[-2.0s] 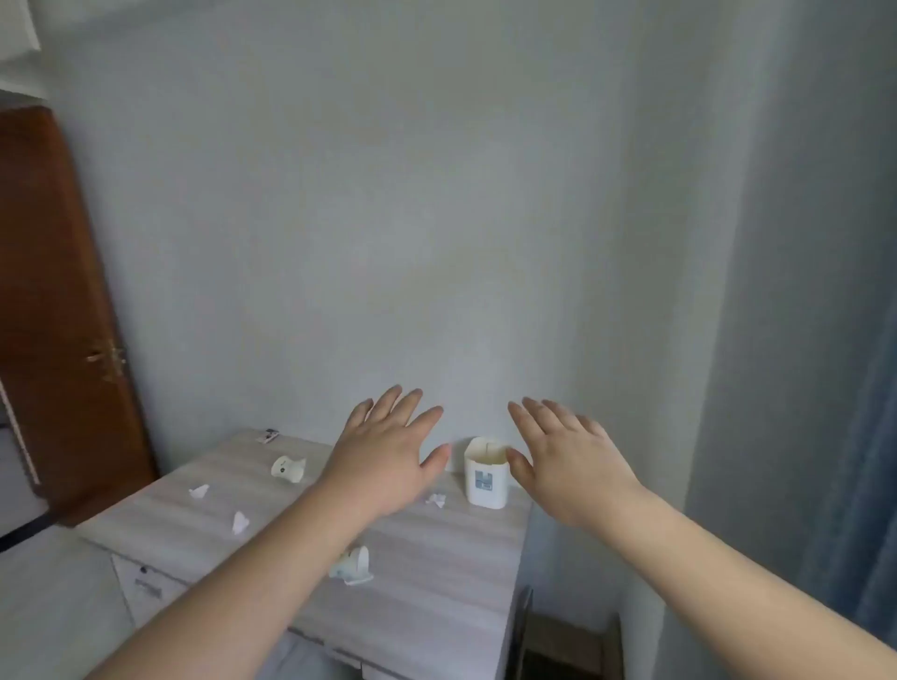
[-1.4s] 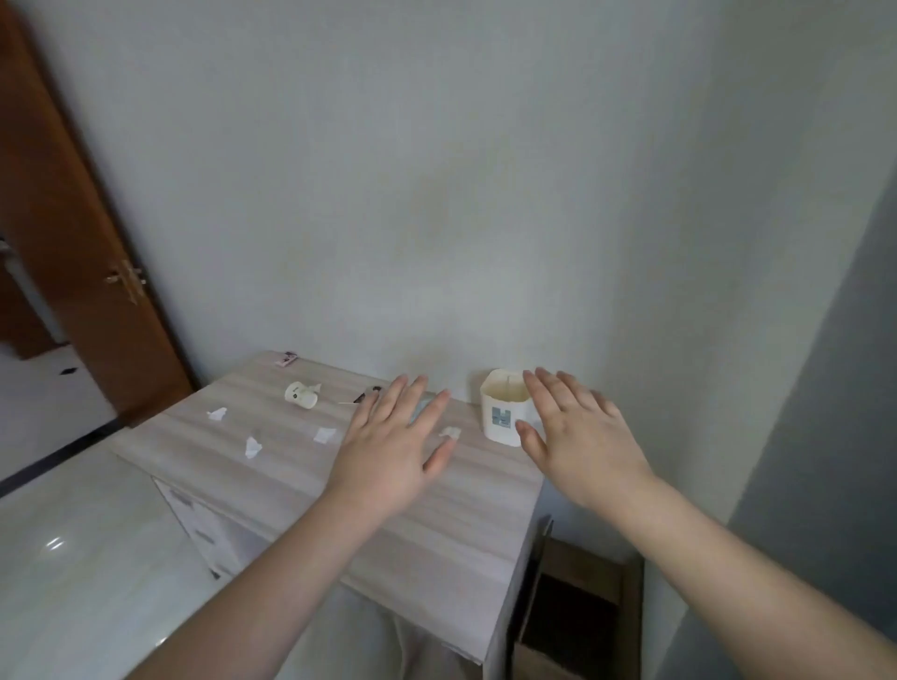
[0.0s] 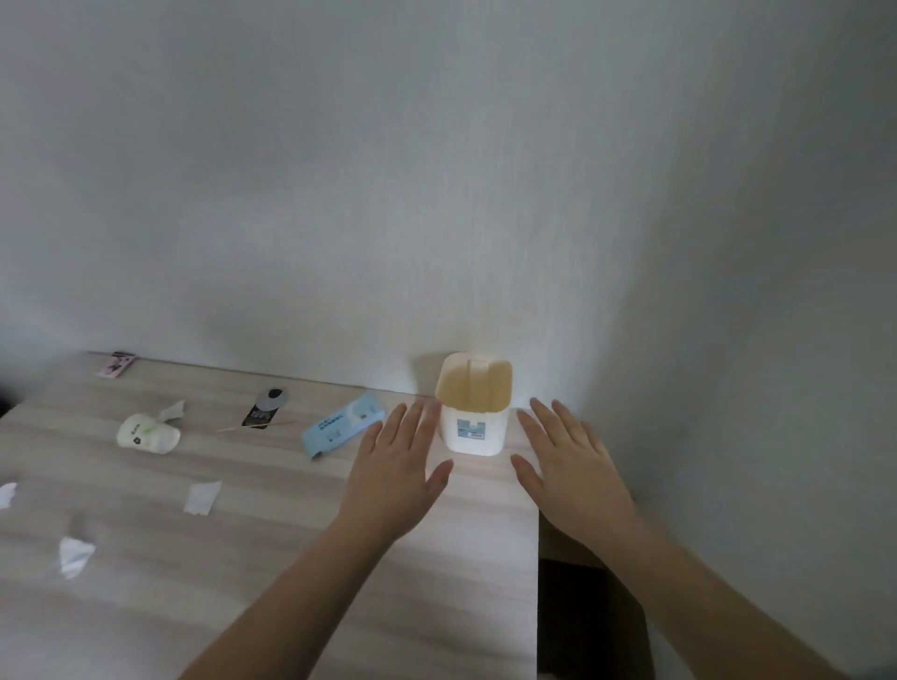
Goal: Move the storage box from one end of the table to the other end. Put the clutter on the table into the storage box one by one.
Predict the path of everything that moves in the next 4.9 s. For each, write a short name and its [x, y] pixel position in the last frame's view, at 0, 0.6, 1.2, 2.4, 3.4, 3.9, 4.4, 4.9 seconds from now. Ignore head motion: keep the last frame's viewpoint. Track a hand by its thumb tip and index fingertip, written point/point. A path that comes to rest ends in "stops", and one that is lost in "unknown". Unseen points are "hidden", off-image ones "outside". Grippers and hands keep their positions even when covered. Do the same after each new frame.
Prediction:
cream plastic storage box: [474, 404] [474, 404] [476, 403] [408, 633] [405, 657] outside outside outside
left hand: [449, 454]/[430, 395] [444, 391]/[414, 387] [431, 397]/[446, 401] [322, 668]/[351, 661] [355, 623]/[351, 622] outside outside outside
right hand: [514, 448]/[522, 404] [504, 398]/[517, 385] [512, 383]/[496, 387] [441, 669]/[427, 626] [459, 598]/[411, 588] outside outside [243, 669]/[251, 648]

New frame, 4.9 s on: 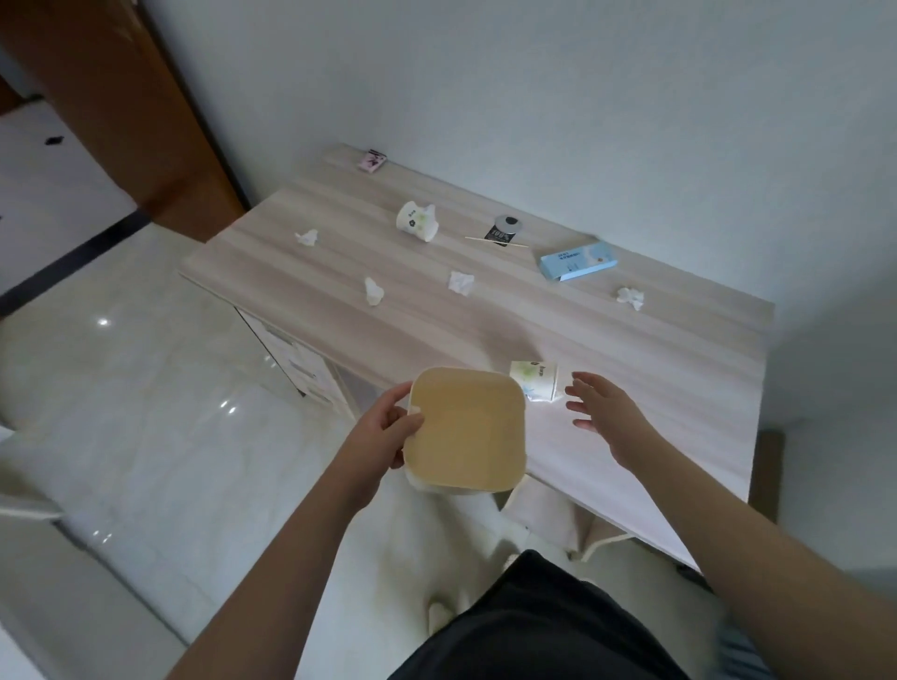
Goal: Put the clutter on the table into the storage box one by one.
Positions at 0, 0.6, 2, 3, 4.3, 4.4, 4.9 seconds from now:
cream plastic storage box: [465, 430] [480, 372] [447, 309] [471, 314] [505, 331] [514, 330] [577, 332]
white printed paper cup: [534, 380] [536, 377] [446, 334] [458, 331] [494, 350] [502, 350] [566, 353]
crumpled white tissue: [548, 392] [548, 392] [548, 392] [538, 385] [529, 324] [542, 324] [588, 343]
left hand: [421, 415]/[425, 386] [444, 355]/[441, 339] [427, 289]/[438, 273] [449, 291]/[460, 275] [484, 304]/[495, 289] [492, 305]/[503, 288] [554, 305]/[561, 288]
right hand: [575, 382]/[569, 375] [536, 397]/[547, 346] [427, 340]/[451, 306] [530, 385]/[544, 370] [545, 336]/[531, 315] [555, 335]/[545, 309] [634, 328]/[630, 312]

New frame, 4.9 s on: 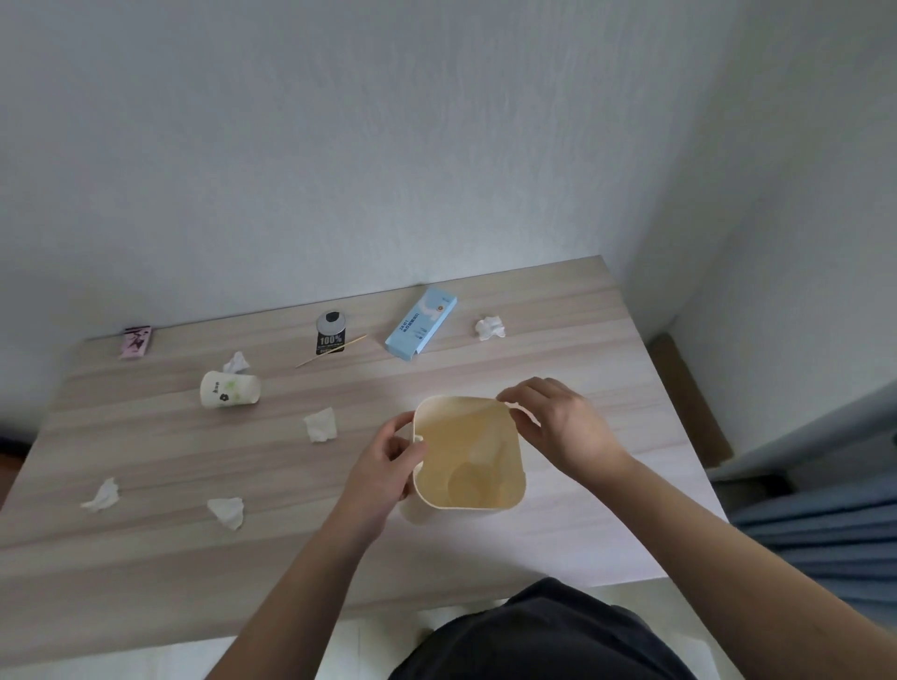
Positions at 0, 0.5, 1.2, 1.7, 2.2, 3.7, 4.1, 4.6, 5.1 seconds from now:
cream plastic storage box: [468, 453] [463, 439] [436, 384] [417, 376] [411, 381] [363, 429] [308, 392] [299, 375] [308, 381]
white printed paper cup: [472, 485] [470, 469] [453, 397] [430, 390] [414, 401] [372, 453] [314, 410] [305, 390] [311, 395]
crumpled white tissue: [485, 446] [481, 430] [460, 373] [435, 362] [425, 368] hidden hidden hidden hidden
crumpled white tissue: [489, 328] [489, 328] [488, 330] [499, 352] [485, 342] hidden hidden hidden hidden
left hand: [426, 441]/[421, 413] [416, 435]/[418, 406] [397, 374]/[408, 369] [378, 369]/[381, 355] [376, 379]/[377, 352] [321, 434]/[315, 404] [273, 391]/[274, 363] [264, 377]/[268, 353] [276, 383]/[274, 353]
right hand: [518, 414]/[503, 401] [526, 354]/[514, 332] [494, 337]/[484, 310] [503, 345]/[494, 343] [473, 342]/[468, 332] [433, 355]/[421, 339] [397, 344]/[390, 318] [400, 356]/[414, 339] [420, 355]/[443, 328]

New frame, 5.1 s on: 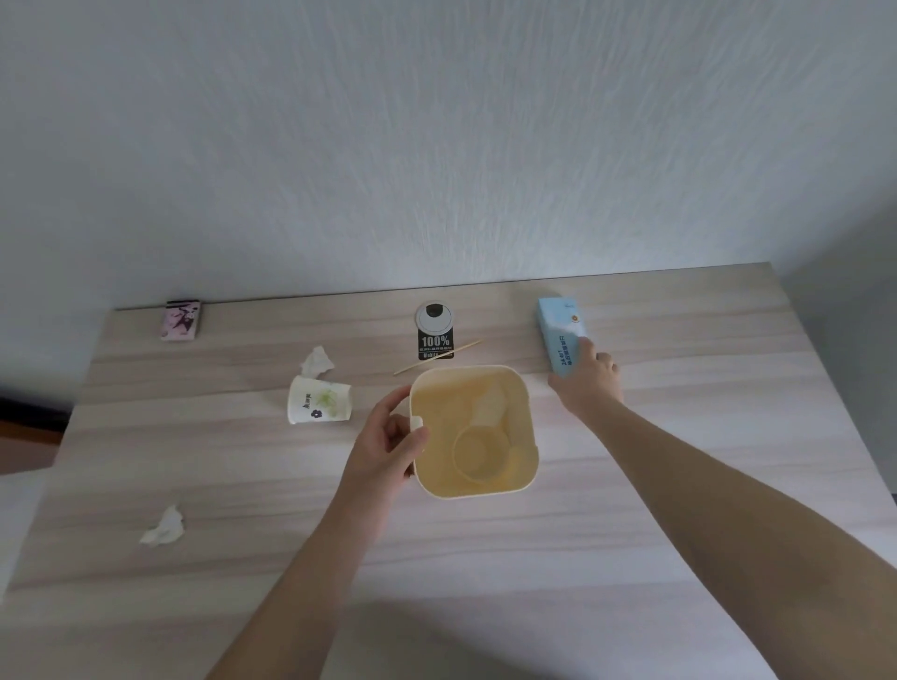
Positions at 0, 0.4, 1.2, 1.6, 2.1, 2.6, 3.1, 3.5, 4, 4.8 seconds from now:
cream plastic storage box: [474, 432] [514, 447] [620, 524] [645, 543] [605, 586] [454, 658] outside outside outside [278, 620]
white printed paper cup: [481, 453] [522, 474] [631, 565] [661, 583] [624, 626] outside outside outside outside [318, 634]
light blue carton: [563, 336] [596, 343] [648, 514] [646, 502] [614, 542] [463, 608] outside outside [206, 633] [284, 572]
crumpled white tissue: [327, 561] [327, 561] [327, 561] [327, 561] [327, 561] [327, 561] [327, 561] [327, 561] [350, 549] hidden
flat white tissue piece: [434, 455] [434, 455] [434, 455] [434, 455] [434, 455] [434, 455] [434, 455] [434, 455] [434, 455] [435, 476]
left hand: [430, 431]/[424, 388] [469, 447]/[463, 400] [564, 514]/[564, 471] [599, 539]/[584, 486] [546, 597]/[533, 547] outside/[369, 645] outside outside outside [215, 659]/[200, 614]
right hand: [557, 377]/[584, 344] [612, 385]/[622, 352] [668, 536]/[688, 486] [679, 549]/[717, 527] [732, 551]/[735, 530] [581, 612]/[569, 561] [331, 679]/[328, 632] [335, 635]/[299, 585] [366, 564]/[359, 560] [442, 485]/[439, 481]

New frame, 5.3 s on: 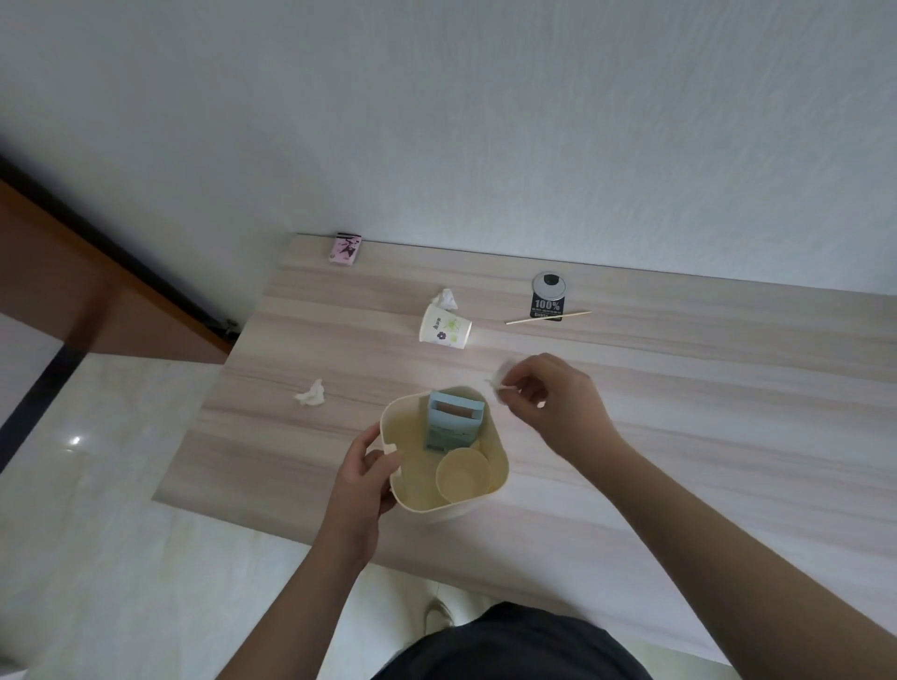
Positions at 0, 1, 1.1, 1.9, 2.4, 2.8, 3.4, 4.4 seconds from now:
cream plastic storage box: [444, 451] [369, 446] [376, 439] [460, 366] [456, 355] [456, 371] [408, 398] [240, 417]
white printed paper cup: [464, 474] [375, 473] [377, 466] [462, 389] [463, 375] [458, 393] [406, 425] [242, 446]
light blue carton: [454, 421] [369, 421] [381, 414] [474, 342] [470, 330] [471, 346] [424, 373] [247, 401]
thin wooden stick: [548, 317] [548, 317] [548, 317] [548, 317] [558, 337] [549, 336] [525, 332] hidden
left hand: [400, 454]/[392, 425] [334, 439]/[336, 406] [338, 430]/[339, 398] [423, 357]/[426, 330] [417, 347]/[420, 324] [418, 361]/[422, 332] [369, 385]/[374, 353] [205, 408]/[204, 377]
right hand: [503, 396]/[509, 389] [351, 406]/[346, 396] [375, 393]/[371, 383] [523, 333]/[527, 311] [530, 330]/[527, 327] [545, 358]/[539, 347] [543, 324]/[549, 310] [219, 441]/[213, 434]

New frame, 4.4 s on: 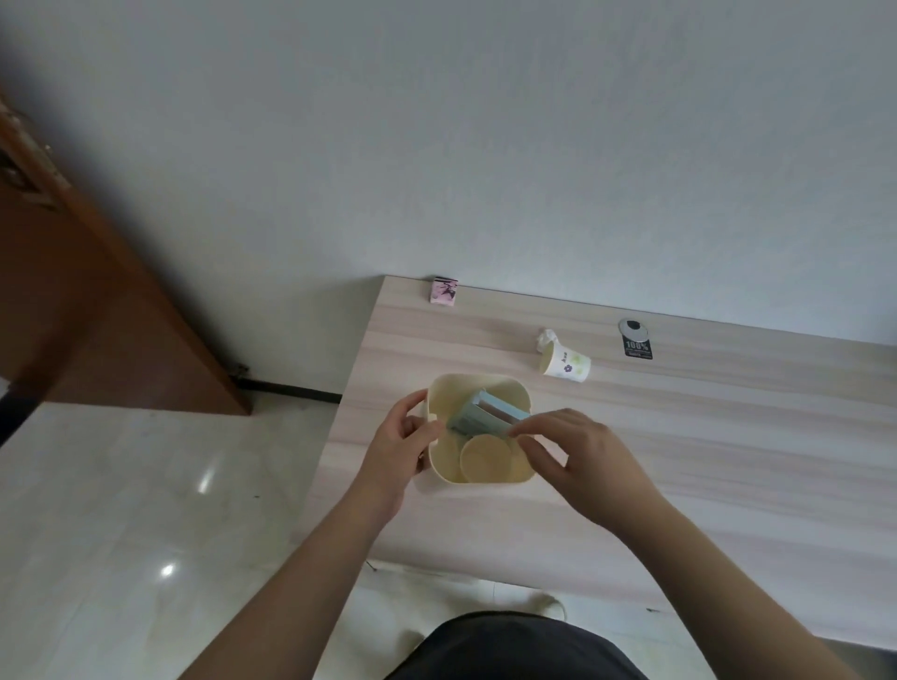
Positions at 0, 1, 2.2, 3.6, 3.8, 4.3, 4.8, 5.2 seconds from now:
cream plastic storage box: [479, 430] [527, 389] [524, 403] [462, 422] [468, 412] [470, 381] [445, 375] [411, 383]
white printed paper cup: [485, 458] [535, 409] [531, 426] [452, 449] [460, 437] hidden hidden hidden
light blue carton: [486, 415] [535, 366] [527, 381] [467, 397] [478, 391] [486, 353] [458, 348] [422, 355]
white printed paper cup: [565, 363] [558, 364] [582, 379] [467, 447] [472, 441] [481, 406] [460, 401] [427, 408]
crumpled white tissue: [545, 339] [545, 339] [545, 339] [545, 339] [545, 339] [545, 339] [546, 341] [510, 369]
left hand: [441, 423]/[435, 393] [491, 382]/[487, 356] [491, 394]/[486, 369] [426, 405]/[426, 377] [431, 397]/[431, 370] [435, 364]/[432, 347] [410, 364]/[407, 355] [372, 378]/[369, 364]
right hand: [524, 443]/[513, 437] [574, 361]/[557, 341] [588, 390]/[594, 333] [471, 416]/[482, 392] [515, 378]/[515, 375] [559, 351]/[558, 337] [550, 362]/[541, 338] [517, 365]/[513, 367]

